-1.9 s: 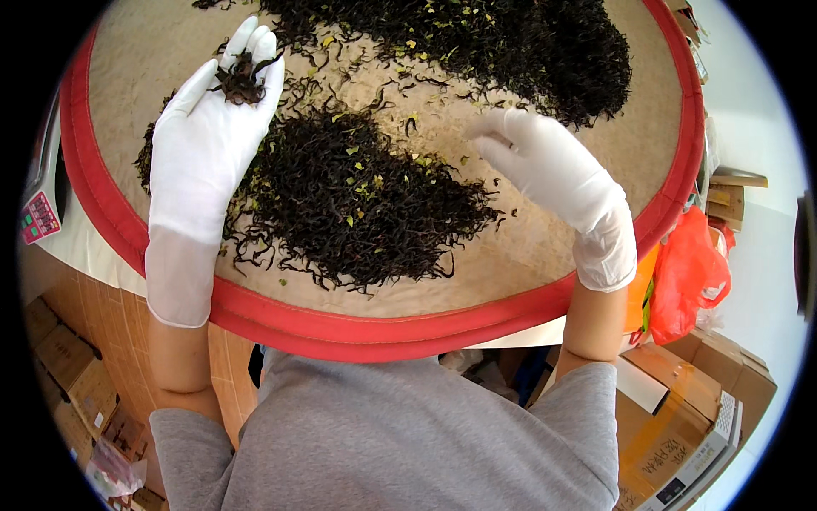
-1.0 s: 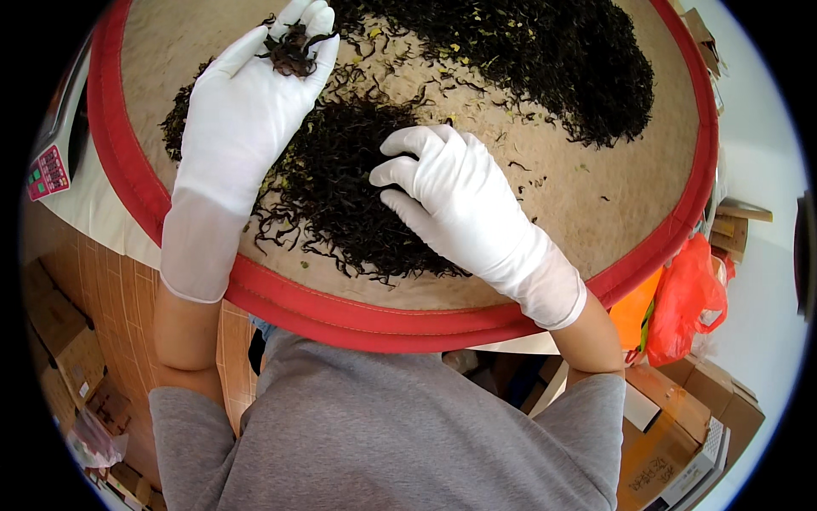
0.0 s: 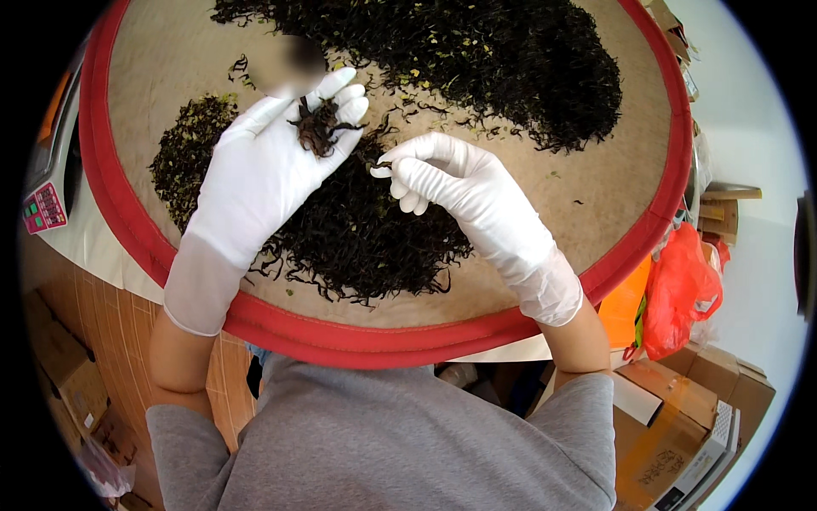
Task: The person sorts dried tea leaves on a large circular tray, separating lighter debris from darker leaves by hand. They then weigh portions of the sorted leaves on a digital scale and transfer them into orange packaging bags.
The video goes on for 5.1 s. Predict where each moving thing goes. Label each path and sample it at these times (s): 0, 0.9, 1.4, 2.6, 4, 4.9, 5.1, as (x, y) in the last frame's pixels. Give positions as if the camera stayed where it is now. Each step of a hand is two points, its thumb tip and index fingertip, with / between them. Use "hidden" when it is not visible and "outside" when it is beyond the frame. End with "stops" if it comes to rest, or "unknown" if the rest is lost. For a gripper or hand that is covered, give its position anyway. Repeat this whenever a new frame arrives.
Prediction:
small bunch of brown tea stems: (319, 125) (269, 107) (220, 89) (228, 92) stops
portion of dark tea leaves: (364, 224) (367, 221) (357, 220) (344, 207) (318, 192) (334, 197) (334, 194)
left hand: (291, 90)/(349, 78) (242, 80)/(303, 46) (189, 72)/(246, 18) (200, 79)/(242, 33) stops
right hand: (397, 164)/(385, 167) (464, 208)/(468, 204) (438, 139)/(404, 117) (358, 330)/(325, 298) (369, 208)/(347, 177) (427, 300)/(425, 280) (430, 269)/(418, 233)

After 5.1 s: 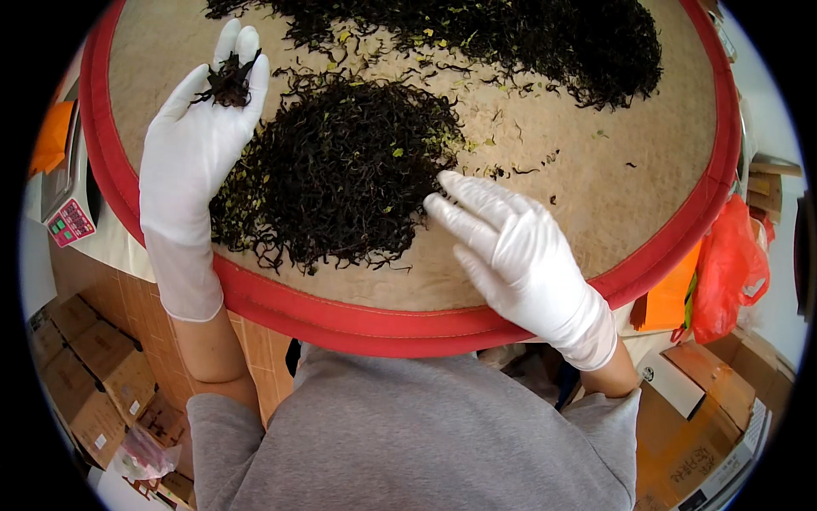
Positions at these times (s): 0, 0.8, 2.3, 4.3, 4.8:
portion of dark tea leaves: (355, 169) (360, 172) (360, 172) (351, 158) (376, 102)
right hand: (464, 244)/(447, 204) (470, 244)/(455, 223) (560, 215)/(556, 173) (346, 243)/(308, 115) (369, 137)/(369, 44)

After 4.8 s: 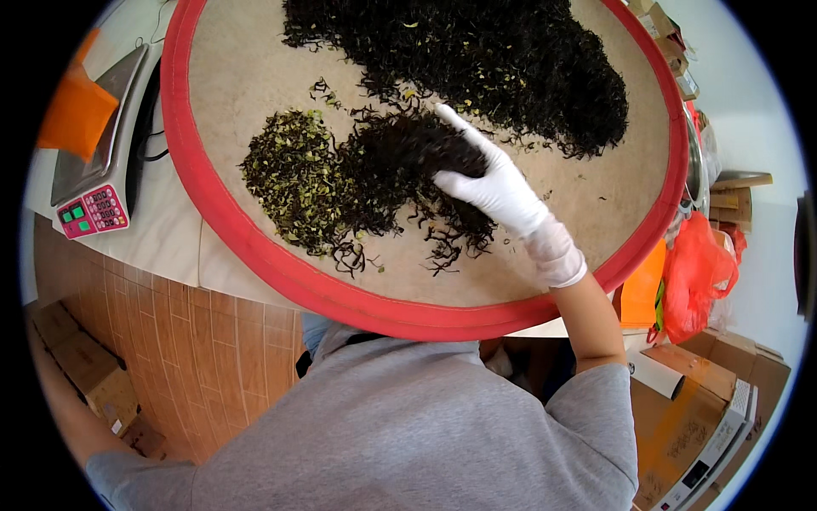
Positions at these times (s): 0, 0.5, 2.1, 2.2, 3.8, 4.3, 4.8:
orange packaging bag: hidden hidden (302, 134) (310, 131) hidden (70, 140) (70, 140)
portion of dark tea leaves: (431, 151) (507, 147) (251, 208) (274, 183) hidden hidden hidden
right hand: (438, 178)/(440, 110) (516, 126)/(491, 121) (381, 297)/(293, 261) (376, 312)/(289, 274) (495, 192)/(491, 164) (405, 152)/(378, 123) (403, 151)/(383, 123)

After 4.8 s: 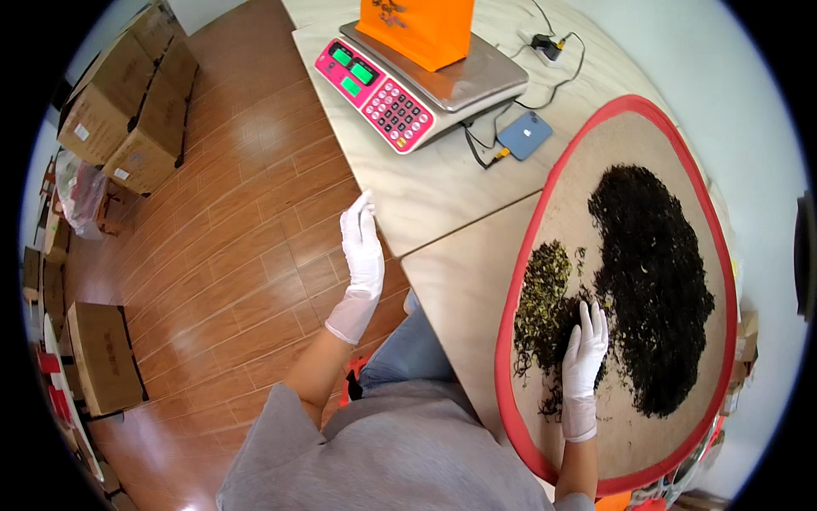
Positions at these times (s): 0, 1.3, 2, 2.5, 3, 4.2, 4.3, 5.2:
handful of green-flecked tea bits: hidden hidden (550, 326) (545, 306) (548, 335) (621, 52) outside outside
left hand: (367, 213)/(368, 195) (412, 222)/(420, 206) (409, 238)/(413, 218) (297, 183)/(315, 175) (332, 141)/(348, 146) outside outside outside
right hand: (578, 328)/(587, 304) (508, 333)/(557, 285) (541, 347)/(583, 328) (533, 304)/(558, 297) (569, 337)/(562, 323) (638, 50)/(620, 40) outside outside

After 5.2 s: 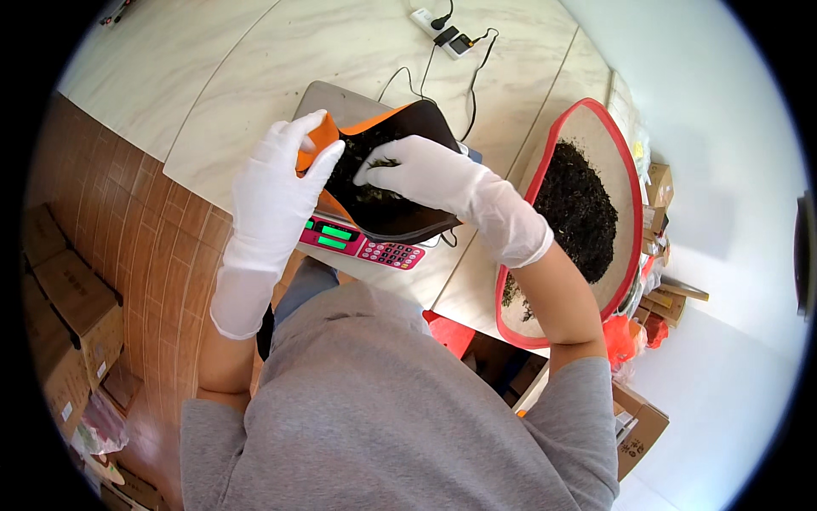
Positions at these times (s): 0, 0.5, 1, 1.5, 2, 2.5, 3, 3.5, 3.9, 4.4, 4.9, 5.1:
left hand: (332, 149)/(320, 117) (320, 141)/(320, 117) (263, 154)/(272, 129) (289, 105)/(293, 92) (345, 93)/(343, 91) (313, 26)/(320, 23) (359, 135)/(375, 122) (387, 108)/(421, 55) (504, 218)/(525, 191) (497, 244)/(521, 226) (485, 254)/(513, 238) (488, 266)/(513, 250)
right hand: (371, 179)/(364, 182) (392, 164)/(394, 148) (395, 167)/(382, 160) (464, 161)/(458, 131) (521, 294)/(524, 273) (515, 276)/(513, 258) (536, 244)/(532, 231) (503, 308)/(506, 302) (503, 273)/(511, 271) (503, 264)/(505, 258) (532, 276)/(526, 267) (525, 270)/(520, 263)

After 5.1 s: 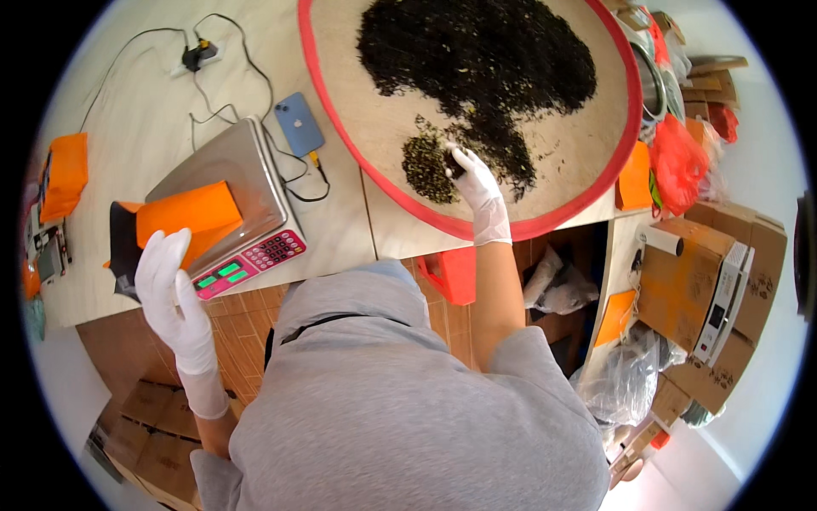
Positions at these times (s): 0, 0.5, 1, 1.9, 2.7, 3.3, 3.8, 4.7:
handful of green-flecked tea bits: (454, 162) (473, 159) (217, 143) (151, 209) hidden hidden hidden hidden
left hand: (176, 272)/(180, 239) (175, 309)/(175, 287) (154, 342)/(146, 327) (162, 344)/(151, 330) (159, 334)/(148, 322) (156, 347)/(142, 331) (156, 348)/(135, 337) (173, 335)/(151, 318)
right hand: (458, 147)/(449, 144) (467, 156)/(464, 143) (205, 126)/(199, 133) (140, 212)/(148, 207) (128, 258)/(139, 249) (122, 267)/(122, 256) (303, 130)/(309, 147) (360, 271)/(365, 270)

